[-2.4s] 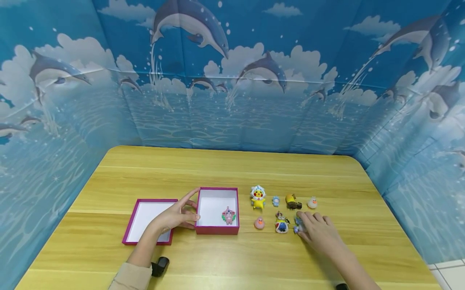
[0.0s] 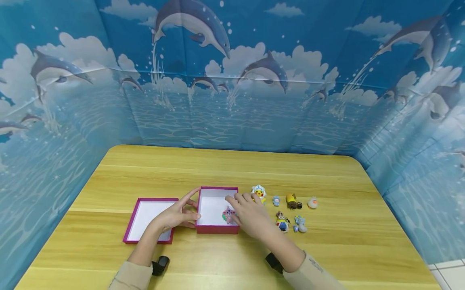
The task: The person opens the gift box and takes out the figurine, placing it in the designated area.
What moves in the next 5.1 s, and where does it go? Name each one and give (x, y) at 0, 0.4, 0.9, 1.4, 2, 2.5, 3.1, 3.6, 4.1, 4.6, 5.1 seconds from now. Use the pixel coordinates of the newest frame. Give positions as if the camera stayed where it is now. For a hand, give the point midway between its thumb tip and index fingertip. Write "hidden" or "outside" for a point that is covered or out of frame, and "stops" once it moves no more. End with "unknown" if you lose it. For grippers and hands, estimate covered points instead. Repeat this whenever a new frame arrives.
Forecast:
pink figurine with green wings: (229, 215) (229, 215) (229, 215) (227, 216) (228, 215) (225, 208) (239, 198) (264, 200) (290, 207) (311, 213) (319, 224)
right hand: (235, 209) (230, 212) (229, 215) (230, 216) (230, 215) (227, 207) (243, 199) (269, 200) (293, 207) (315, 214) (323, 225)

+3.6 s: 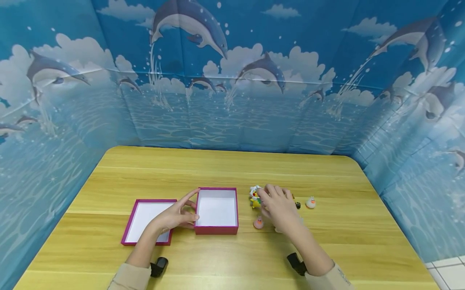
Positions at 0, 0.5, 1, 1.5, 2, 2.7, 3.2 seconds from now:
pink figurine with green wings: (262, 200) (289, 207) (310, 213) (317, 224) (317, 228) stops
right hand: (267, 200) (291, 207) (313, 214) (321, 224) (321, 228) stops

